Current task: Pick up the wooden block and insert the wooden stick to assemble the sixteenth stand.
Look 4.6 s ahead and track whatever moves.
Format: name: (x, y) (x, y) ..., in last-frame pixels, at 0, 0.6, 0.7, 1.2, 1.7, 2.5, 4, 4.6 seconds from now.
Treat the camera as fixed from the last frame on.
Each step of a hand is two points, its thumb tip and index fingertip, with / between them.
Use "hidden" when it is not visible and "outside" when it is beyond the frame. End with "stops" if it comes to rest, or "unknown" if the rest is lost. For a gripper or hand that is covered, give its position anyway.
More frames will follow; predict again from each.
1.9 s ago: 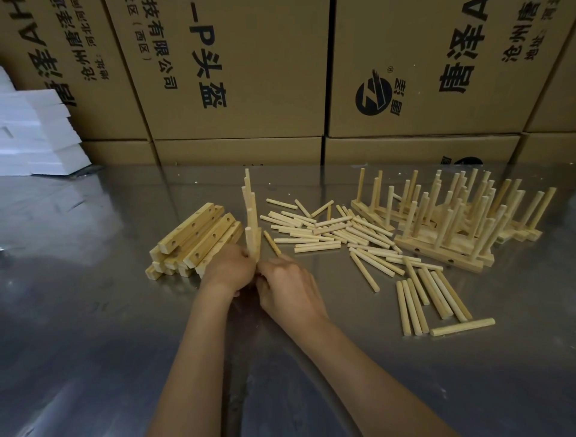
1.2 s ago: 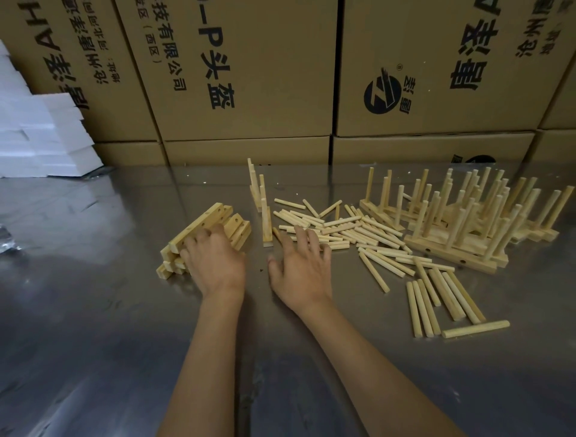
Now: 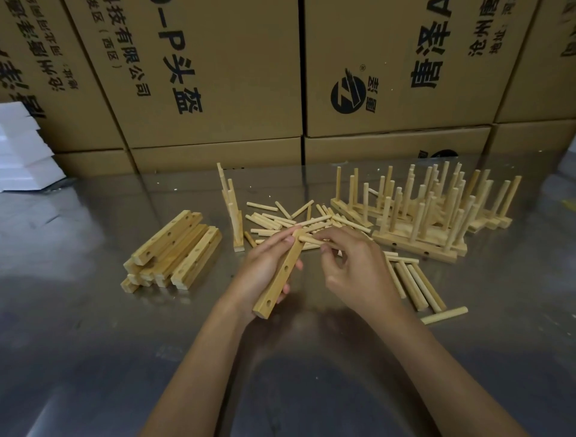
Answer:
wooden block with holes: (278, 278) (280, 278) (281, 280) (268, 270) (264, 272) (272, 271) (256, 267) (253, 264)
thin wooden stick: (317, 241) (318, 245) (317, 247) (310, 233) (302, 238) (309, 225) (273, 221) (272, 217)
thin wooden stick: hidden hidden hidden hidden (347, 261) (312, 267) (278, 240) (275, 235)
thin wooden stick: hidden hidden hidden hidden hidden (361, 258) (355, 255) (321, 263)
left hand: (292, 235)/(303, 223) (297, 239)/(305, 226) (297, 239)/(306, 227) (274, 231)/(282, 222) (269, 237)/(279, 246) (277, 235)/(286, 246) (248, 241)/(258, 243) (248, 240)/(258, 241)
right hand: (325, 247)/(313, 237) (330, 249)/(314, 242) (330, 249)/(314, 243) (321, 252)/(327, 232) (369, 264)/(368, 266) (293, 263)/(300, 270) (373, 264)/(364, 257) (318, 240)/(313, 250)

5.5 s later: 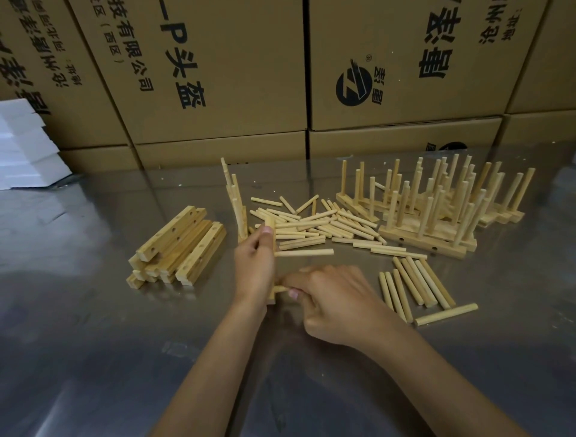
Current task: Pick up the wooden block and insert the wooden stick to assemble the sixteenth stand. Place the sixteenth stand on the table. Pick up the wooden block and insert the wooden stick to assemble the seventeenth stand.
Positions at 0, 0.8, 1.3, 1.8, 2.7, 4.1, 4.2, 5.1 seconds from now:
wooden block with holes: (270, 259) (254, 259) (243, 273) (249, 272) (244, 234) stops
wooden block with holes: (201, 252) (201, 252) (201, 252) (201, 252) (207, 239) (291, 257) (292, 259) (298, 267)
thin wooden stick: (301, 223) (271, 215) (245, 221) (238, 237) (238, 194) hidden hidden hidden
thin wooden stick: (304, 253) (279, 237) (245, 238) (244, 237) (241, 211) hidden hidden hidden
thin wooden stick: (288, 289) (288, 260) (246, 255) (247, 253) (240, 223) stops
thin wooden stick: hidden hidden hidden hidden (352, 242) (357, 250) (358, 248) (336, 233)
left hand: (265, 225)/(279, 223) (242, 230)/(252, 227) (236, 254)/(253, 260) (241, 258)/(247, 268) (203, 254)/(196, 244) (297, 231)/(305, 236) (301, 234)/(305, 238) (312, 234)/(318, 217)
right hand: (293, 293)/(286, 296) (280, 270)/(294, 234) (235, 302)/(252, 296) (250, 296)/(255, 282) (245, 243)/(271, 254) (365, 255)/(357, 249) (370, 252)/(366, 241) (348, 238)/(338, 231)

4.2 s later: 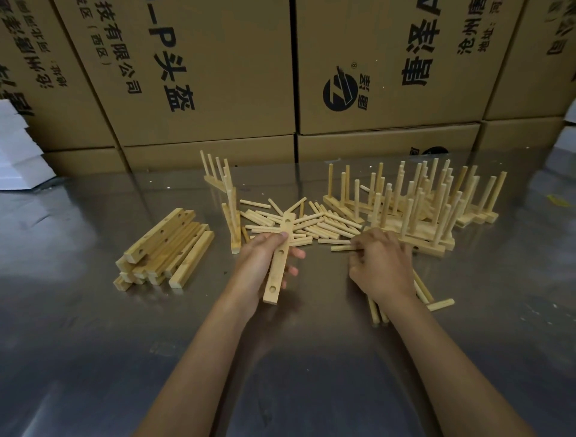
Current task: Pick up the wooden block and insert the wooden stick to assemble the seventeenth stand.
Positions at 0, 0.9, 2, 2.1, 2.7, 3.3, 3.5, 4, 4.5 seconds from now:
wooden block with holes: (279, 259) (285, 266) (265, 263) (266, 263) (276, 264) (284, 266) (265, 262) (259, 261) (254, 262)
thin wooden stick: (344, 248) (321, 233) (297, 230) (298, 229) (312, 227) (317, 228) (290, 221) (282, 220) (279, 215)
thin wooden stick: hidden hidden (355, 261) (349, 260) (295, 258) (298, 260) (295, 250) (289, 246) (283, 239)
thin wooden stick: hidden hidden hidden hidden hidden hidden hidden (331, 258) (281, 276)
left hand: (287, 234)/(291, 239) (298, 235)/(304, 218) (269, 232)/(270, 221) (269, 231)/(271, 221) (279, 231)/(282, 221) (285, 229)/(282, 219) (260, 228)/(254, 217) (252, 231)/(248, 221) (248, 235)/(257, 236)
right hand: (355, 251)/(351, 241) (333, 238)/(323, 232) (361, 263)/(345, 258) (357, 259)/(345, 256) (303, 258)/(293, 256) (303, 255)/(294, 254) (348, 223)/(340, 215) (339, 256)/(336, 251) (285, 276)/(274, 272)

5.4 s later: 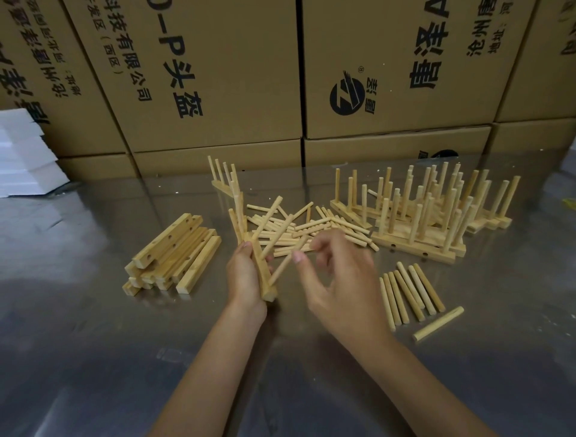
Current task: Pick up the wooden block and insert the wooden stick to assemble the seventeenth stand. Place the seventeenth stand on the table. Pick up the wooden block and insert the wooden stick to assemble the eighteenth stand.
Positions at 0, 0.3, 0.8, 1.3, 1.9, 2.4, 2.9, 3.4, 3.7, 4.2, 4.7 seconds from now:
wooden block with holes: (261, 267) (270, 267) (250, 286) (228, 255) (232, 240) stops
wooden block with holes: (200, 264) (200, 264) (207, 247) (206, 251) (209, 254) (254, 281) (269, 282) (276, 288) (274, 290) (266, 279) (251, 271)
thin wooden stick: (267, 218) (266, 220) (223, 244) (222, 217) (219, 212) hidden hidden hidden hidden hidden hidden
thin wooden stick: (276, 237) (281, 236) (240, 257) (224, 229) (222, 222) hidden hidden hidden hidden hidden hidden
thin wooden stick: (288, 260) (298, 257) (259, 273) (224, 244) (225, 235) hidden hidden hidden hidden hidden hidden
thin wooden stick: hidden hidden (294, 251) (294, 251) (284, 253) (300, 258) (318, 255) (320, 260) (315, 263) (309, 246) (284, 232)
thin wooden stick: hidden hidden hidden hidden hidden hidden hidden hidden hidden (306, 252) (304, 271)
left hand: (249, 245)/(261, 243) (251, 248)/(262, 245) (186, 244)/(196, 245) (205, 263)/(200, 247) (206, 247)/(188, 238) (276, 247)/(286, 261) (289, 245)/(297, 270) (298, 248)/(307, 277) (296, 252)/(304, 281) (274, 240)/(285, 243) (255, 235)/(268, 243)
right hand: (291, 257)/(305, 253) (272, 288)/(284, 302) (261, 307)/(288, 319) (221, 268)/(236, 275) (290, 254)/(286, 245) (300, 257)/(297, 254) (317, 258)/(311, 253) (325, 260)/(315, 264) (321, 260)/(314, 267) (344, 228)/(348, 215) (311, 269)/(306, 268)

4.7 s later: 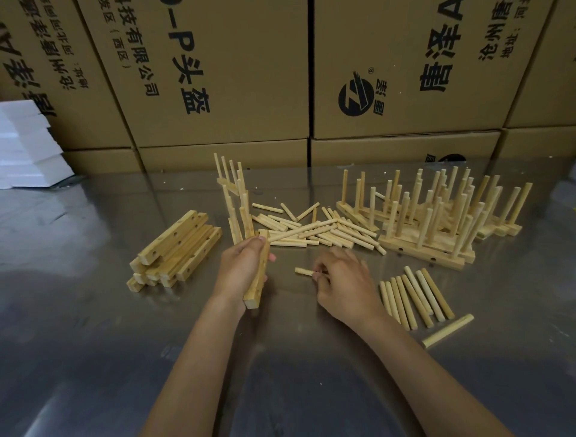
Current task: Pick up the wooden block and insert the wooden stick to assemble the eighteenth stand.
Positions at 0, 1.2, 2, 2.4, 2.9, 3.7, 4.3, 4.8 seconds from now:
wooden block with holes: (257, 271) (280, 290) (269, 277) (276, 278) (284, 276) (270, 276) (268, 270) (278, 267)
thin wooden stick: (292, 232) (316, 264) (316, 242) (329, 250) (336, 248) (305, 241) (297, 227) (313, 232)
thin wooden stick: (311, 273) (332, 262) (289, 274) (298, 279) (314, 279) (305, 268) (299, 249) (314, 263)
thin wooden stick: hidden hidden hidden hidden hidden hidden (282, 287) (300, 295)
left hand: (262, 235)/(274, 243) (302, 252)/(315, 254) (282, 238)/(296, 245) (293, 238)/(306, 249) (297, 237)/(310, 236) (272, 237)/(278, 240) (267, 240)/(279, 242) (278, 236)/(285, 231)
right hand: (317, 271)/(312, 270) (329, 268)/(319, 272) (290, 283)/(278, 264) (302, 283)/(293, 276) (301, 278)/(294, 288) (356, 278)/(370, 285) (282, 287)/(284, 292) (290, 299)/(289, 301)

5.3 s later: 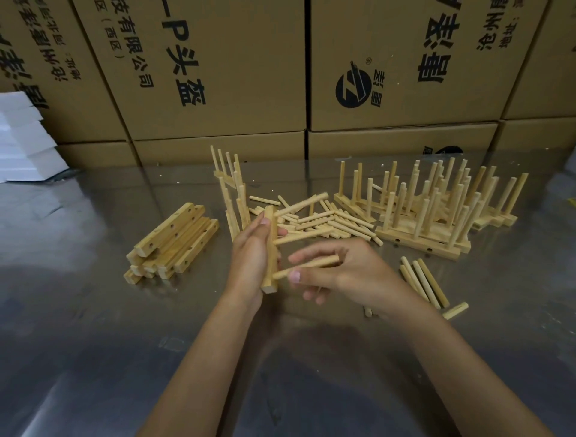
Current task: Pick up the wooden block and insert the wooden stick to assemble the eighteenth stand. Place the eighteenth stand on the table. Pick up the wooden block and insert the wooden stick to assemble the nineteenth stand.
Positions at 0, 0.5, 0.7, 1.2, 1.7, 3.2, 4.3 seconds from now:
wooden block with holes: (270, 250) (278, 239) (264, 281) (235, 271) (226, 243) (230, 230) (230, 230)
wooden block with holes: (197, 245) (197, 245) hidden hidden hidden (252, 285) (286, 277)
thin wooden stick: (301, 205) (268, 189) (232, 245) (203, 232) (215, 210) hidden hidden
thin wooden stick: (302, 236) (298, 210) (269, 254) (231, 244) (221, 222) hidden hidden
thin wooden stick: (307, 267) (325, 232) (305, 265) (257, 256) (225, 235) hidden hidden
thin wooden stick: (362, 282) (362, 282) (362, 282) (362, 282) (362, 282) (362, 293) (340, 250)
left hand: (264, 221)/(276, 218) (250, 225)/(254, 215) (200, 232)/(214, 218) (159, 236)/(160, 218) (156, 234)/(159, 216) (270, 252)/(254, 260) (308, 235)/(325, 232)
right hand: (290, 274)/(289, 265) (302, 266)/(310, 271) (293, 295)/(302, 295) (252, 283)/(266, 287) (219, 252)/(243, 258) (347, 280)/(366, 288) (330, 253)/(325, 252)

